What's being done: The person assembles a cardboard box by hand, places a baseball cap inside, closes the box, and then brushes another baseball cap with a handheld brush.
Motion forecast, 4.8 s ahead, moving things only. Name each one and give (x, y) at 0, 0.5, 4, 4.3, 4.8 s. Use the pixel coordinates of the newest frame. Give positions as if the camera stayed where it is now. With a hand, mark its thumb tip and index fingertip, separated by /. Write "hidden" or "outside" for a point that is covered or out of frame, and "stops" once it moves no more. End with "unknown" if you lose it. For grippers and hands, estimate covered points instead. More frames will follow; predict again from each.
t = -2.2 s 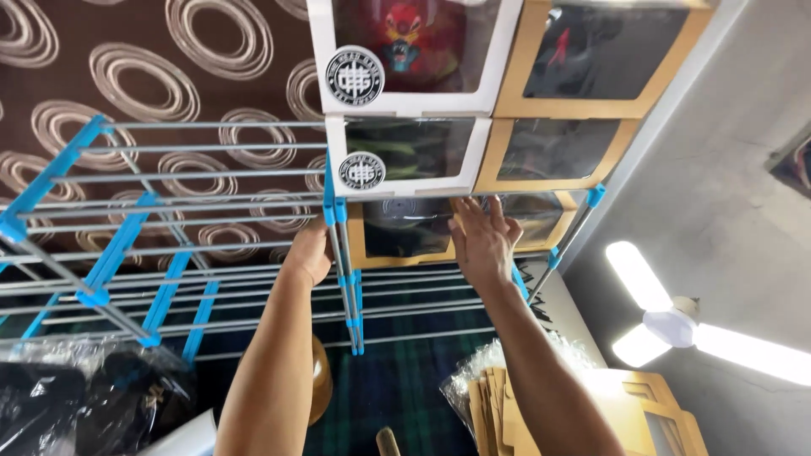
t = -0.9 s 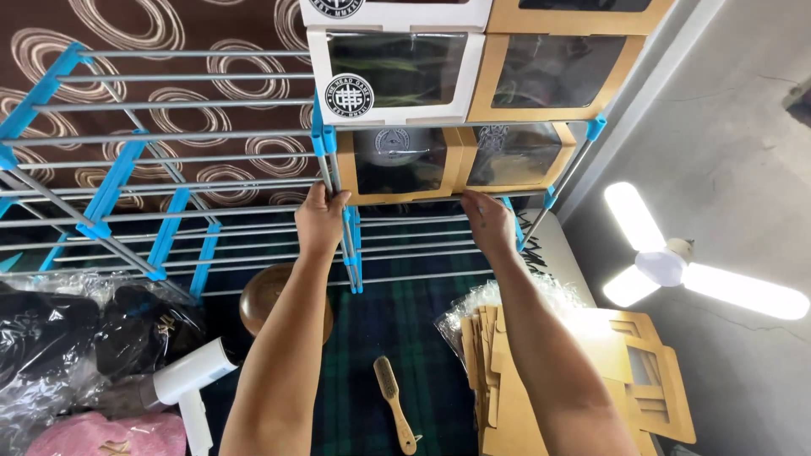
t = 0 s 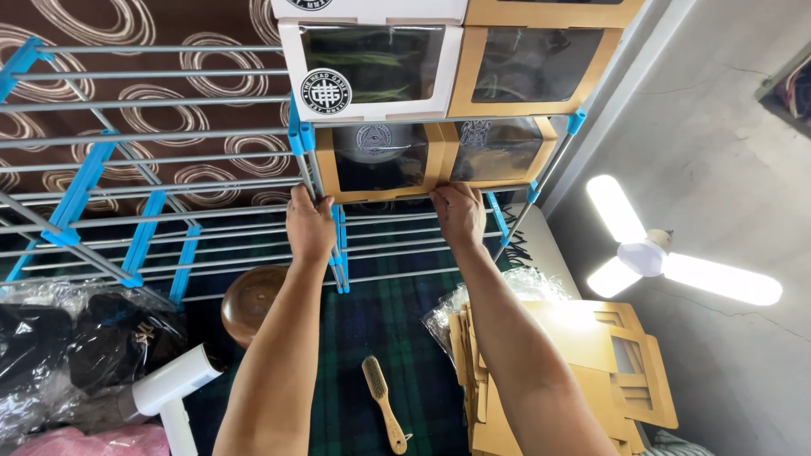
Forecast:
left hand: (329, 197)/(313, 194) (282, 164)/(288, 154) outside (291, 325)/(275, 289) (338, 205)/(311, 190)
right hand: (430, 194)/(435, 193) (597, 164)/(590, 165) outside (401, 372)/(402, 369) (425, 198)/(437, 192)

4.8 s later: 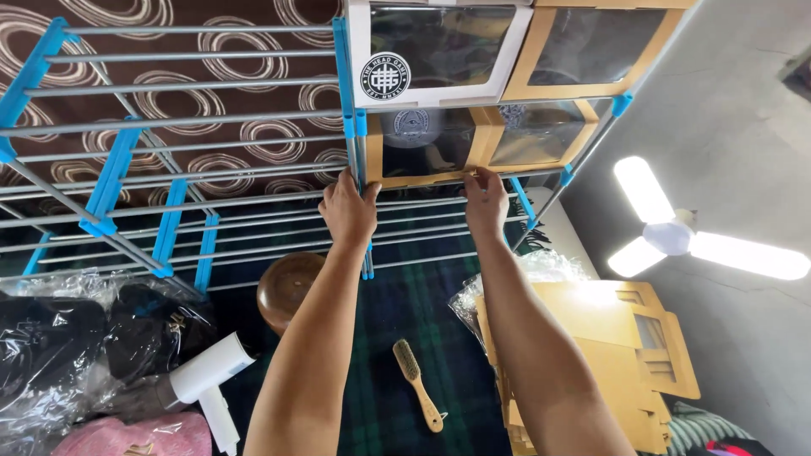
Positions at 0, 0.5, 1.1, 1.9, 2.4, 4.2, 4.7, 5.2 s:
left hand: (378, 186)/(349, 172) (376, 185)/(355, 177) (375, 185)/(357, 188) (370, 184)/(349, 167) (319, 141)/(326, 136) (366, 329)/(370, 318) unknown
right hand: (467, 178)/(476, 172) (440, 182)/(476, 173) (429, 182)/(470, 175) (523, 166)/(532, 167) (596, 118)/(589, 135) (526, 284)/(517, 289) unknown

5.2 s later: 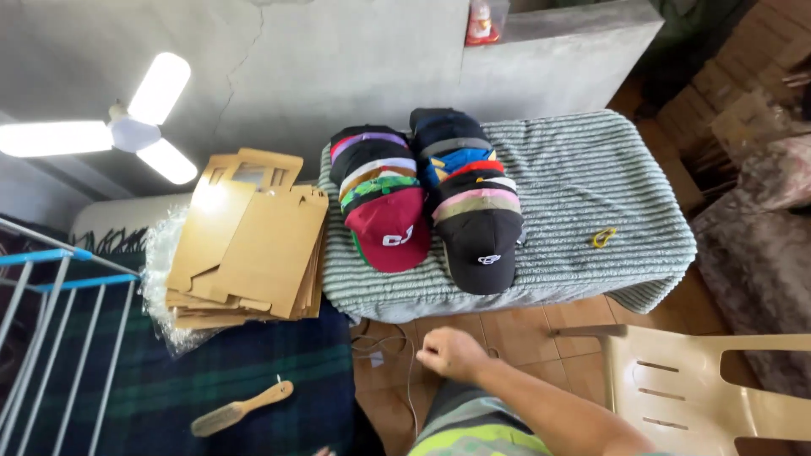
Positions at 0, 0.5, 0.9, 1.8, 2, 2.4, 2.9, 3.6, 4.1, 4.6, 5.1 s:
red baseball cap with white CJ letters: (389, 229) (384, 207) (395, 219) outside outside outside outside outside outside outside outside
right hand: (418, 353)/(431, 355) (397, 216)/(386, 191) (401, 227)/(398, 211) (271, 448)/(262, 451) outside outside outside outside outside outside outside

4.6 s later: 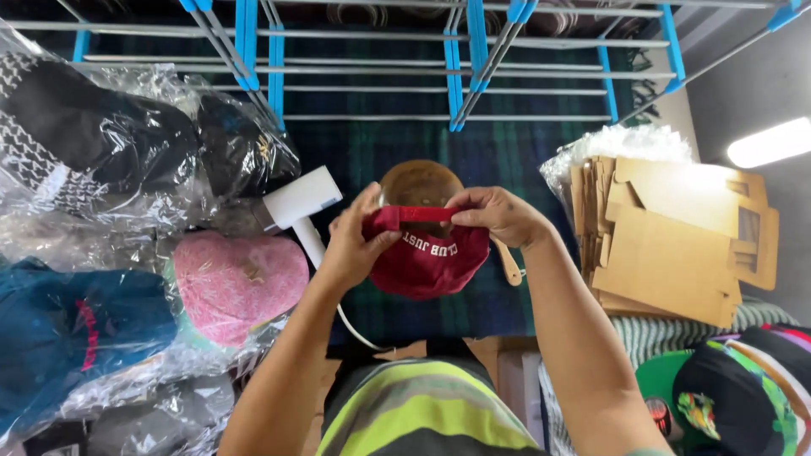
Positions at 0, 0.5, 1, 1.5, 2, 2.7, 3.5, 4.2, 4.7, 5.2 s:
red baseball cap with white CJ letters: (427, 253) (425, 223) (418, 224) (419, 224) (418, 231) stops
wooden handheld brush: (508, 263) (508, 263) (508, 263) (508, 263) (508, 263) (502, 251) (495, 238) (431, 232) (467, 201) (484, 227)
left hand: (400, 236)/(379, 191) (384, 184)/(394, 168) (390, 168)/(405, 167) (374, 254)/(372, 248) (367, 240)/(359, 229) (389, 173)/(400, 170) (381, 280)/(383, 278) stops
right hand: (453, 222)/(444, 210) (452, 168)/(453, 161) (433, 160)/(426, 168) (472, 240)/(470, 237) (465, 241)/(470, 230) (436, 167)/(423, 167) (492, 267)/(503, 256) (455, 250)/(447, 233) (486, 228)/(485, 213) (487, 266)/(487, 245)

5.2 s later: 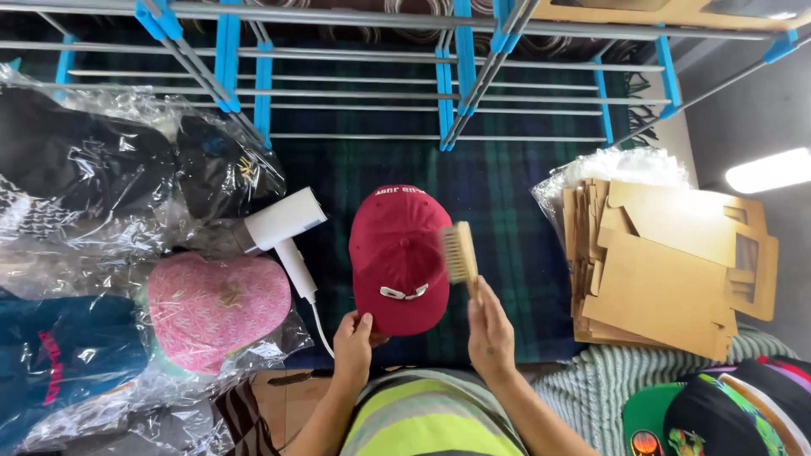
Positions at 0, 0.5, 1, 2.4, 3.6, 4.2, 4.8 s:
wooden handheld brush: (466, 263) (464, 225) (416, 250) (397, 255) (355, 230) (335, 282) (397, 235)
left hand: (366, 314)/(370, 311) (366, 313)/(370, 313) (366, 316)/(371, 315) (416, 301)/(389, 263) (337, 252)/(333, 239) (341, 306)/(334, 288) (375, 251)/(373, 231)
right hand: (470, 302)/(471, 279) (476, 242)/(468, 238) (445, 274)/(445, 260) (418, 302)/(426, 279) (432, 221)/(432, 201) (439, 223)/(447, 204) (439, 232)/(447, 209)

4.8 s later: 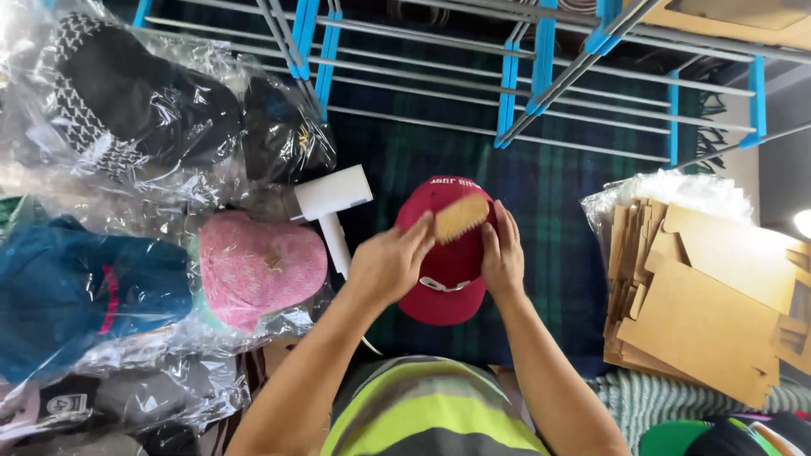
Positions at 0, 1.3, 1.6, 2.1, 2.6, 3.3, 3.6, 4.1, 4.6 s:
wooden handheld brush: (451, 223) (451, 173) (412, 211) (373, 266) (420, 283) (428, 307) (430, 322) (526, 302) (488, 308)
left hand: (422, 236)/(423, 215) (430, 168)/(429, 173) (389, 237)/(387, 214) (370, 297)/(372, 290) (431, 308)/(427, 304) (388, 290)/(396, 284) (367, 278)/(399, 286) (392, 282)/(401, 283) (396, 285)/(402, 288)
right hand: (486, 226)/(496, 203) (494, 217)/(499, 207) (494, 219)/(497, 205) (484, 235)/(498, 228) (450, 297)/(449, 272) (433, 328)/(435, 305) (450, 338)/(448, 323) (520, 324)/(527, 318) (503, 324)/(510, 315)

